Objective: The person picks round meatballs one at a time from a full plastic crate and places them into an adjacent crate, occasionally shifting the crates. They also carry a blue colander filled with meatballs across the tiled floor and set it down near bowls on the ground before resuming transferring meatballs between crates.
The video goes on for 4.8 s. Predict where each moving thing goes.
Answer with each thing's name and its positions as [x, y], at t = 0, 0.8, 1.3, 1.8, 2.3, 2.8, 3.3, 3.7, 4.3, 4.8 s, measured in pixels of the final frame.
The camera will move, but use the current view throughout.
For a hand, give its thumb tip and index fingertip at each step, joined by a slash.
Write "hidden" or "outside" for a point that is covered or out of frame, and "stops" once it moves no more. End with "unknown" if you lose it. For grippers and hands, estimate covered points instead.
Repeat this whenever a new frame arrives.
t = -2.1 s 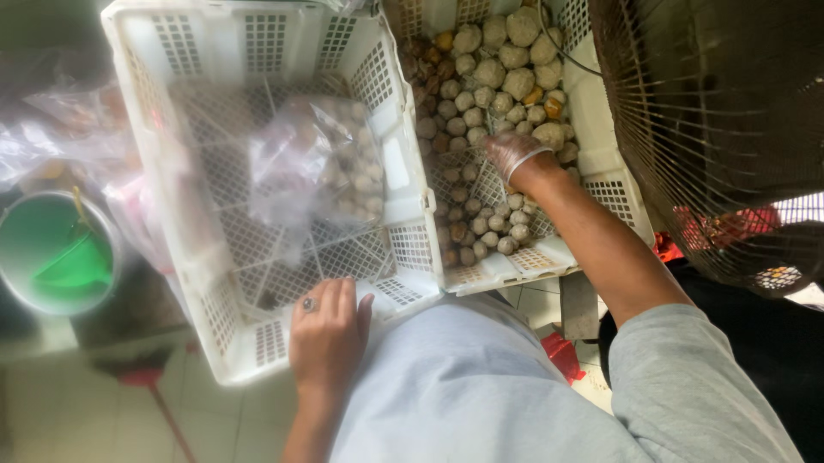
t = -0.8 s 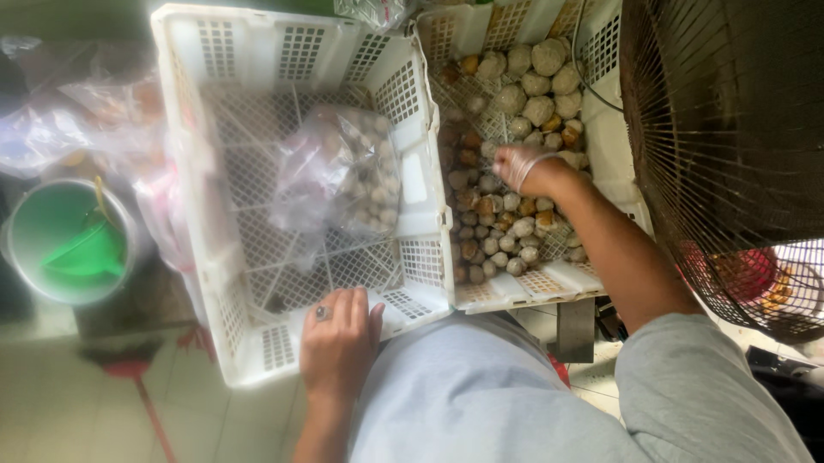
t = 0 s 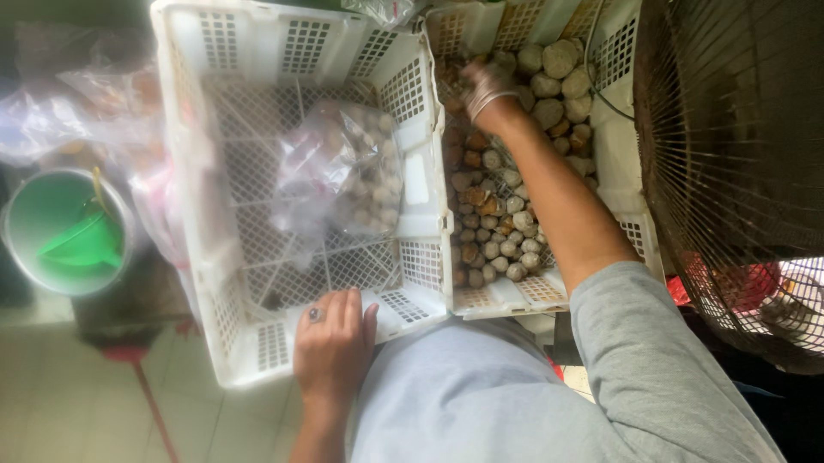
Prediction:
left hand: [374, 310]/[353, 294] [383, 314]/[361, 292] [384, 311]/[358, 289] [377, 314]/[353, 290] [374, 311]/[350, 289] [386, 330]/[370, 303] [373, 360]/[380, 337] [362, 307]/[362, 287] [432, 324]/[426, 311] [462, 414]/[475, 395]
right hand: [451, 94]/[459, 58] [562, 247]/[564, 227] [537, 184]/[566, 175] [560, 163]/[563, 149] [540, 154]/[546, 136] [535, 153]/[538, 139] [515, 318]/[532, 300] outside outside outside

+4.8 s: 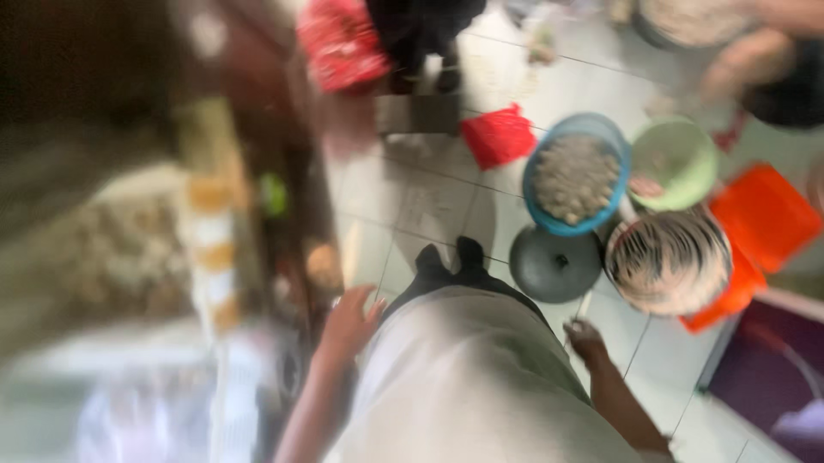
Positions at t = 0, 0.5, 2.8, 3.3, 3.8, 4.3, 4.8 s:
clear plastic bag of meatballs: [148, 418] [148, 418] outside outside outside outside outside
left hand: [382, 304]/[373, 285] [335, 341]/[327, 335] outside outside outside outside outside
right hand: [553, 309]/[562, 304] [508, 230]/[514, 222] [368, 291]/[378, 273] [396, 296]/[407, 278] [424, 293]/[435, 278] [430, 296]/[437, 281] [470, 293]/[474, 283]

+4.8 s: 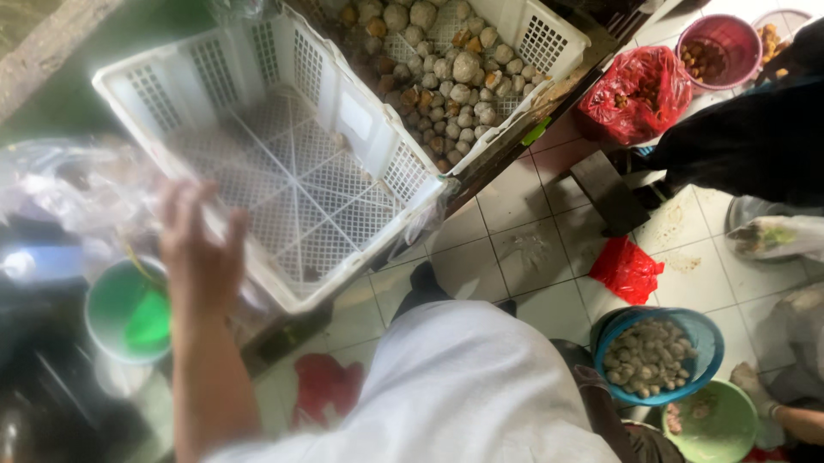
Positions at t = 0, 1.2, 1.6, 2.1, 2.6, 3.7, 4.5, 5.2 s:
blue plastic colander: [658, 355] [658, 355] [658, 355] [658, 355] [658, 355] [658, 355] [736, 401] [756, 445]
batch of steaming grey meatballs: [648, 358] [648, 358] [648, 358] [648, 358] [648, 358] [648, 358] [652, 372] [657, 410]
small grey meatball: [339, 140] hidden [425, 89] hidden hidden hidden hidden hidden
left hand: [236, 217]/[211, 195] [309, 267]/[299, 249] [309, 268]/[303, 252] [306, 266]/[300, 253] [333, 273]/[329, 254] [625, 315]/[634, 299] [745, 358]/[720, 340] [708, 338]/[686, 330]
right hand: [558, 352]/[561, 350] [346, 165]/[335, 155] [419, 93]/[401, 112] [522, 61]/[523, 53] [557, 324]/[566, 316] [584, 416]/[577, 415] [649, 410]/[632, 401] outside

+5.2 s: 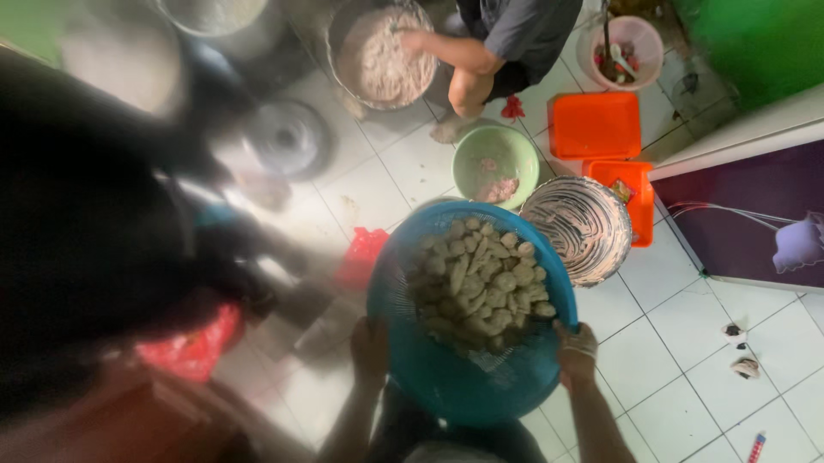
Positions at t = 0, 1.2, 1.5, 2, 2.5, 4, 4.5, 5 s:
blue plastic colander: [471, 313] [420, 392] outside outside outside outside outside outside
batch of steaming grey meatballs: [479, 283] [412, 355] outside outside outside outside outside outside
left hand: [381, 313]/[379, 324] outside outside outside outside outside outside outside
right hand: [554, 317]/[559, 326] [545, 324]/[540, 304] [451, 389]/[443, 370] outside outside outside unknown

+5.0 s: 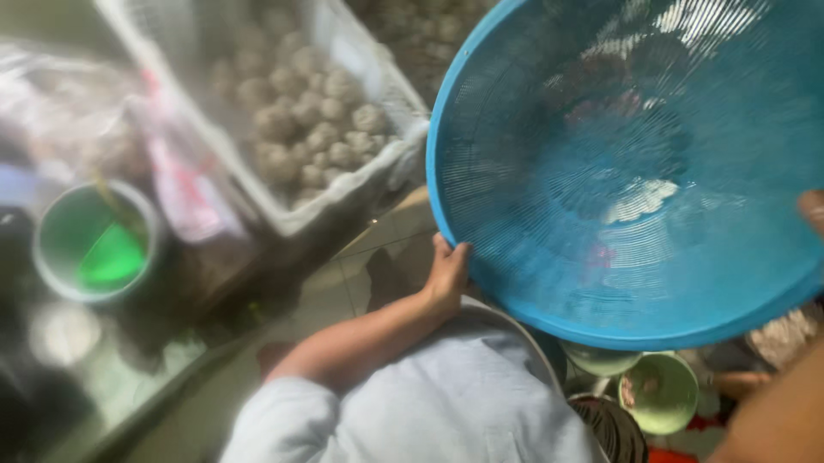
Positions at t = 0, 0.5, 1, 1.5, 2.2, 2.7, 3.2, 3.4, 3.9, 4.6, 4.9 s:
blue plastic colander: [637, 161] [623, 370] [613, 419] [666, 333] [624, 281] hidden hidden hidden hidden hidden hidden
white plastic crate: [283, 103] [283, 103] [283, 103] [283, 103] [283, 103] [272, 121] [278, 129] [274, 123] stops
golden-brown tofu meatball: hidden hidden hidden hidden hidden hidden [467, 41] [408, 72] [319, 187] stops
left hand: [468, 246]/[458, 231] [485, 257]/[487, 247] [453, 216]/[451, 198] [387, 211]/[369, 193] [313, 166]/[281, 141] [299, 174]/[261, 174] [303, 179]/[264, 184] [303, 179]/[264, 181] [302, 180]/[261, 180] [302, 182]/[261, 181] [302, 188]/[261, 188]
right hand: [791, 221]/[808, 207] [607, 410]/[612, 413] [604, 430]/[606, 435] [607, 353]/[612, 346] [570, 183]/[569, 196] [487, 73]/[481, 68] [456, 41]/[451, 49] [420, 64]/[408, 57] [459, 29]/[445, 29] [407, 9]/[410, 3] [373, 32]/[375, 22]

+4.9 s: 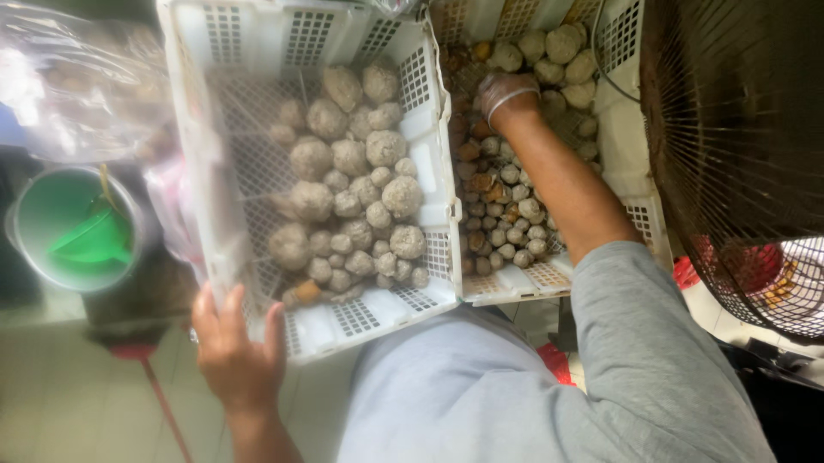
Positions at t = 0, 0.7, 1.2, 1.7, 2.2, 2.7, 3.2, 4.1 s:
white plastic crate: [315, 167] [320, 170] [324, 169] [319, 169] [319, 170] [325, 183] [350, 180] [356, 182]
golden-brown tofu meatball: hidden [378, 215] [336, 224] stops
golden-brown tofu meatball: hidden hidden hidden hidden hidden hidden [494, 188] [274, 219]
left hand: [279, 305]/[237, 286] [284, 302]/[240, 284] [278, 299]/[241, 281] [278, 297]/[237, 279] [328, 303]/[298, 291] [314, 319]/[290, 306] [266, 411]/[248, 362] [273, 348]/[250, 323]
right hand: [482, 108]/[491, 96] [483, 170]/[483, 151] [550, 200]/[540, 186] [489, 169]/[482, 154] [464, 135]/[457, 123] [476, 151]/[478, 124] [487, 199]/[483, 174] [540, 226]/[541, 214]

